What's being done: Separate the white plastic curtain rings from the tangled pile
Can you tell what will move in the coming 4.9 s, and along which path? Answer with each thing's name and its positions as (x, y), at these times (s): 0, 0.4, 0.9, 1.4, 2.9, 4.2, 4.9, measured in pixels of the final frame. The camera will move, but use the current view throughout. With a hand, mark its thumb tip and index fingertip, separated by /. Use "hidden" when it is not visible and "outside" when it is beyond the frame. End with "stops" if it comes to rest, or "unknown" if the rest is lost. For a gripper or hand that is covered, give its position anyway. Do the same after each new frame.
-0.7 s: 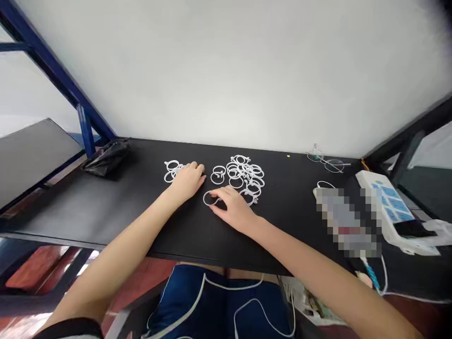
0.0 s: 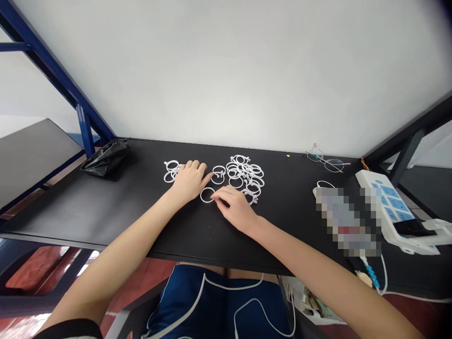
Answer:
white plastic curtain ring: (208, 195) (210, 189) (210, 188) (211, 186) (215, 184) (214, 189) (212, 192)
left hand: (212, 174)/(204, 171) (212, 175)/(207, 171) (212, 180)/(213, 181) (212, 179)/(215, 180) (216, 182)/(220, 182) (211, 192)/(211, 189) (208, 194)/(208, 192)
right hand: (218, 198)/(211, 202) (221, 193)/(214, 199) (222, 193)/(214, 199) (223, 193)/(216, 198) (225, 190)/(218, 197) (214, 195)/(219, 193) (215, 195)/(217, 203)

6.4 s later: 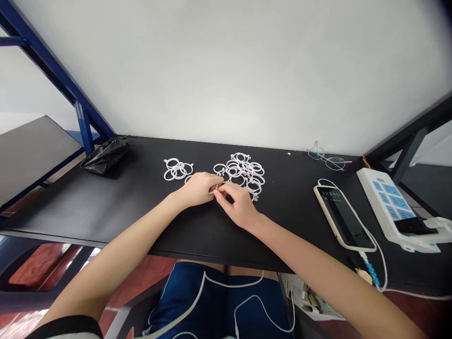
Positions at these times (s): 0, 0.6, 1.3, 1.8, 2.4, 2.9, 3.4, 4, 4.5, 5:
white plastic curtain ring: (213, 189) (212, 189) (213, 189) (213, 185) (204, 173) stops
left hand: (212, 191)/(211, 192) (211, 191)/(211, 192) (210, 191)/(211, 191) (216, 183)/(211, 187) (210, 171)/(201, 177) stops
right hand: (217, 191)/(217, 199) (216, 191)/(218, 199) (217, 192)/(217, 199) (220, 188)/(219, 194) (288, 186)/(291, 177) (326, 218)/(353, 207) (327, 214)/(349, 203) (358, 232)/(366, 219) stops

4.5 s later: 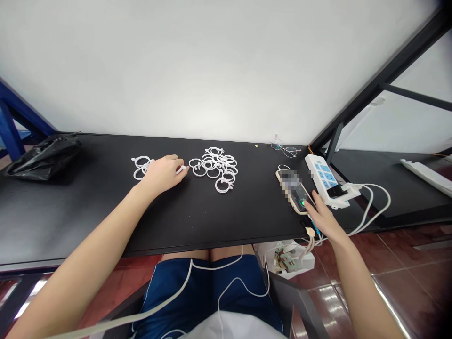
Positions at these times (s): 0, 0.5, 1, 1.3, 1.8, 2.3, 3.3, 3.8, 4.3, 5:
white plastic curtain ring: (182, 169) (181, 168) (181, 169) (180, 168) (181, 168) (181, 169) (188, 176) (190, 177) (188, 180) (186, 186)
left hand: (187, 167)/(178, 173) (187, 166)/(178, 173) (186, 167)/(178, 173) (186, 165)/(178, 171) (186, 166)/(178, 172) (186, 166)/(178, 173) (193, 171)/(191, 175) (198, 182)/(199, 181) (205, 186)/(206, 181) (202, 184)/(191, 191)
right hand: (304, 201)/(311, 192) (306, 201)/(313, 192) (306, 200)/(312, 191) (310, 199)/(315, 190) (309, 201)/(303, 192) (306, 203)/(300, 194) (260, 200)/(254, 192) (200, 187)/(196, 182) (206, 189)/(203, 186) (202, 194)/(198, 193)

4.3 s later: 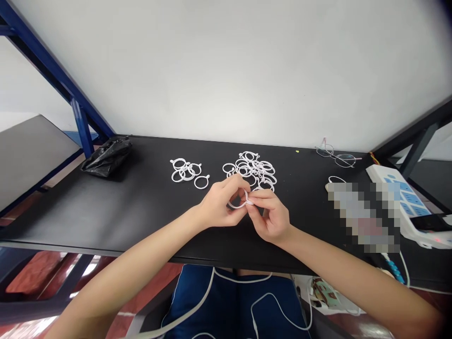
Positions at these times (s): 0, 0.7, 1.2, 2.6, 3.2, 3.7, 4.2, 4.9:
white plastic curtain ring: (238, 200) (234, 207) (234, 206) hidden (196, 181) stops
white plastic curtain ring: (233, 177) (233, 177) (233, 177) (233, 189) (238, 184) (238, 184) (239, 191) (241, 201)
left hand: (246, 202)/(249, 197) (243, 198)/(231, 206) (241, 196)/(231, 205) (212, 173)/(209, 172) (231, 170)/(227, 178) (243, 185)/(245, 185) (232, 193)/(239, 198) (234, 194)/(233, 203)
right hand: (249, 205)/(248, 204) (244, 211)/(242, 211) (241, 209)/(240, 207) (238, 195)/(228, 191) (240, 190)/(235, 176) (239, 192)/(238, 179) (235, 202)/(239, 181) (241, 201)/(250, 213)

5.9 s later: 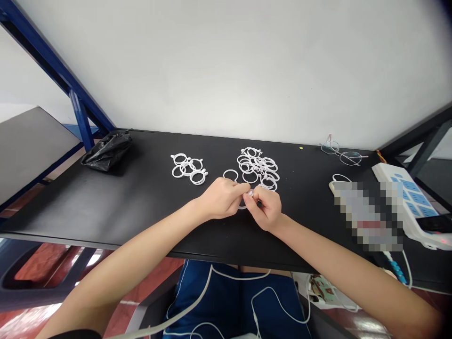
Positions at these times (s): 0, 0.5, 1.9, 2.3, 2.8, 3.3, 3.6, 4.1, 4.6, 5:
white plastic curtain ring: (245, 200) (244, 192) (234, 194) (233, 197) (232, 194) (231, 193) (229, 191) (232, 190) stops
left hand: (239, 193)/(238, 202) (236, 186)/(235, 194) (230, 187)/(235, 193) (228, 190)/(234, 195) (229, 186)/(231, 192) (229, 183)/(227, 190) (236, 182)/(231, 189) (232, 182)/(231, 191) (231, 183)/(230, 193) (237, 181)/(232, 191)
right hand: (247, 195)/(260, 210) (249, 188)/(255, 206) (244, 200)/(245, 211) (241, 204)/(247, 215) (238, 201)/(248, 214) (238, 198)/(241, 209) (240, 195)/(242, 206) (241, 194)/(242, 208) (240, 195)/(241, 209) (241, 192)/(241, 204)

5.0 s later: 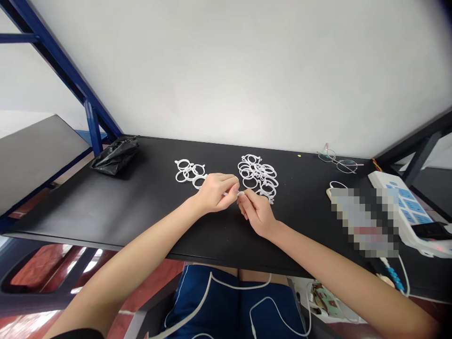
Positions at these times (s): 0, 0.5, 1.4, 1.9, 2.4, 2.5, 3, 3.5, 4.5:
white plastic curtain ring: (233, 193) (235, 182) (212, 170) (211, 170) stops
white plastic curtain ring: hidden hidden (231, 180) (228, 191) (242, 181) (240, 183) (233, 191) (236, 187) (233, 190)
left hand: (237, 185)/(232, 195) (239, 179)/(238, 181) (215, 169)/(213, 168) (224, 166)/(223, 161) (242, 179)/(245, 182) (240, 179)/(240, 189) (243, 179)/(235, 194) (244, 173)/(241, 190) (242, 173)/(237, 193)
right hand: (241, 196)/(240, 207) (243, 190)/(239, 192) (235, 198)/(229, 188) (236, 198)/(231, 200) (242, 191)/(239, 193) (242, 192)/(239, 193) (234, 199)/(243, 204) (240, 195)/(240, 199) (241, 196)/(241, 206)

